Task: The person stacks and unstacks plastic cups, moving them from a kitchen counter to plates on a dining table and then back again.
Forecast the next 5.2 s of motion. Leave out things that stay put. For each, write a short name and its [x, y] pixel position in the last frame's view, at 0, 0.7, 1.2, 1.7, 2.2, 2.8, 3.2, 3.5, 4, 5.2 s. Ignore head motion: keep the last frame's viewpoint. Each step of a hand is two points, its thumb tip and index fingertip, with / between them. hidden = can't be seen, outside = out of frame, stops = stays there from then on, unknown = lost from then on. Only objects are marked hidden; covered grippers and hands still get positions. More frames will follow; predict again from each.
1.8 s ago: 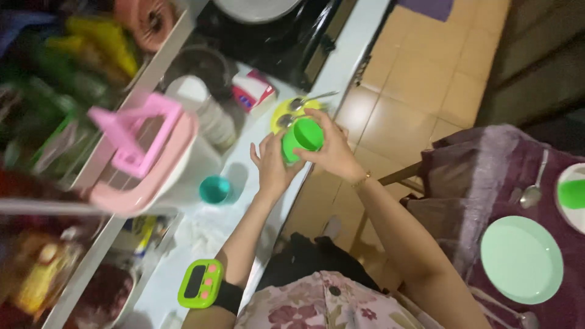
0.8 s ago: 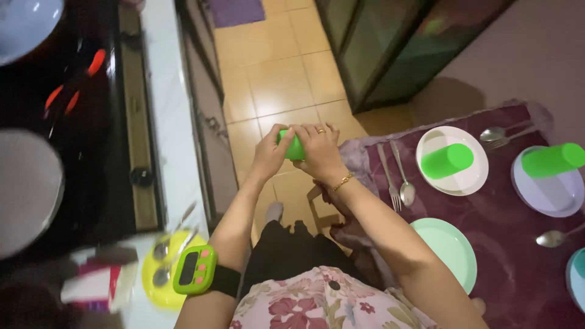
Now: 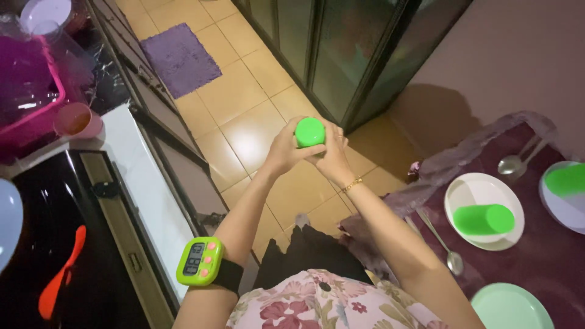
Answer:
green plastic cup: [310, 133] [346, 66] [365, 52] [392, 102] [433, 145] [479, 150] [486, 145] [476, 161] [416, 220] [293, 256]
left hand: [323, 149]/[308, 119] [345, 83]/[349, 55] [350, 78]/[369, 55] [372, 119]/[396, 102] [416, 166]/[449, 146] [448, 167]/[484, 154] [459, 156]/[499, 149] [441, 169]/[484, 173] [384, 209]/[430, 232] [278, 227]/[312, 270]
right hand: [300, 153]/[316, 118] [334, 83]/[350, 48] [354, 41]/[372, 28] [383, 85]/[410, 99] [427, 128]/[459, 122] [479, 131]/[511, 136] [489, 123]/[521, 148] [478, 132]/[509, 159] [424, 197]/[440, 234] [294, 227]/[300, 276]

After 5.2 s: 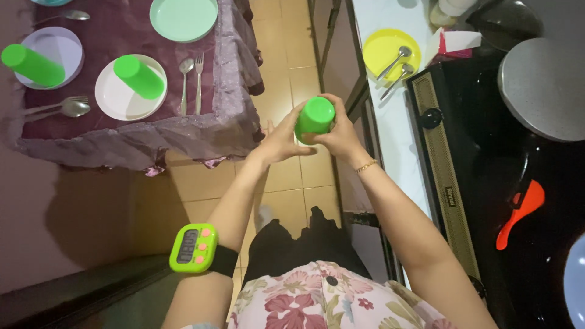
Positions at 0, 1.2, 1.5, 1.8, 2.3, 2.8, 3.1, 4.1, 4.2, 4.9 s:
green plastic cup: [314, 119] outside outside outside outside outside stops
left hand: [314, 154]/[304, 104] [293, 22]/outside outside outside outside outside outside outside outside outside
right hand: [303, 136]/[317, 99] outside outside outside outside outside outside outside outside outside

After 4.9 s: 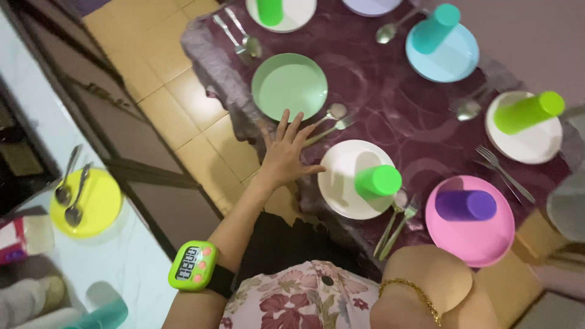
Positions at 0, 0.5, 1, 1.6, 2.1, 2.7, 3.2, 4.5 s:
teal plastic cup: [91, 320] [91, 320] [91, 320] [91, 320] [91, 320] outside outside [31, 176]
left hand: [324, 172]/[312, 125] [268, 151]/[253, 110] [133, 131]/[104, 116] [41, 191]/[19, 195] [26, 277]/outside [113, 321]/outside [118, 312]/outside [49, 172]/outside
right hand: [335, 274]/[338, 256] [207, 195]/[193, 175] [133, 119]/[123, 110] outside outside outside outside outside

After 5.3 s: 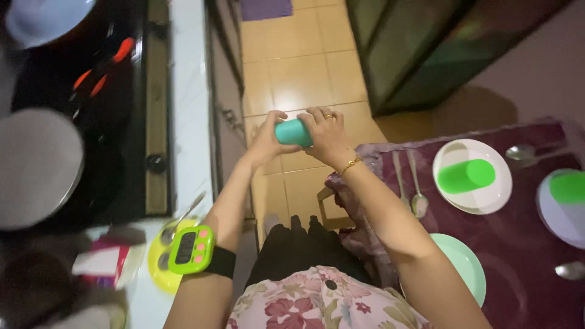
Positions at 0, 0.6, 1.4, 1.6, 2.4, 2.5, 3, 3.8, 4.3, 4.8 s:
teal plastic cup: [293, 133] [386, 46] [567, 199] [547, 267] [465, 304] [463, 302] [461, 303] [466, 304] stops
left hand: [299, 148]/[285, 114] [384, 57]/[385, 43] [525, 194]/outside [494, 246]/[568, 251] [419, 265]/[484, 295] [417, 264]/[477, 290] [425, 271]/[474, 297] [456, 270]/[519, 287] [502, 233]/[572, 227] [474, 131]/[519, 90]
right hand: [306, 146]/[298, 116] [366, 62]/[406, 34] [533, 178]/outside [519, 243]/outside [454, 280]/outside [453, 282]/outside [449, 281]/outside [478, 272]/[536, 323] [510, 235]/[563, 246] [482, 127]/[514, 119]

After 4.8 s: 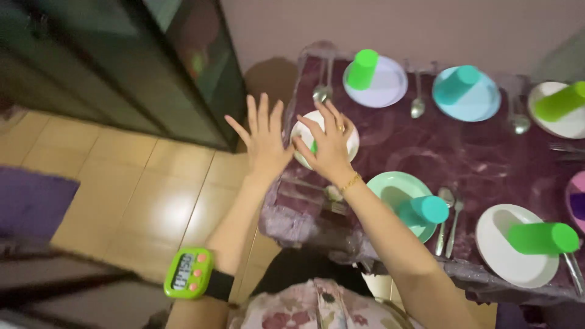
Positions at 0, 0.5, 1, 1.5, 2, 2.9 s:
left hand: [295, 140]/[279, 102] [291, 138]/[266, 116] [463, 159]/[457, 135] [570, 193]/[556, 160] outside [547, 268]/[517, 264]
right hand: [295, 138]/[301, 116] [291, 147]/[293, 129] [471, 160]/[472, 148] [578, 183]/outside outside [534, 263]/[530, 236]

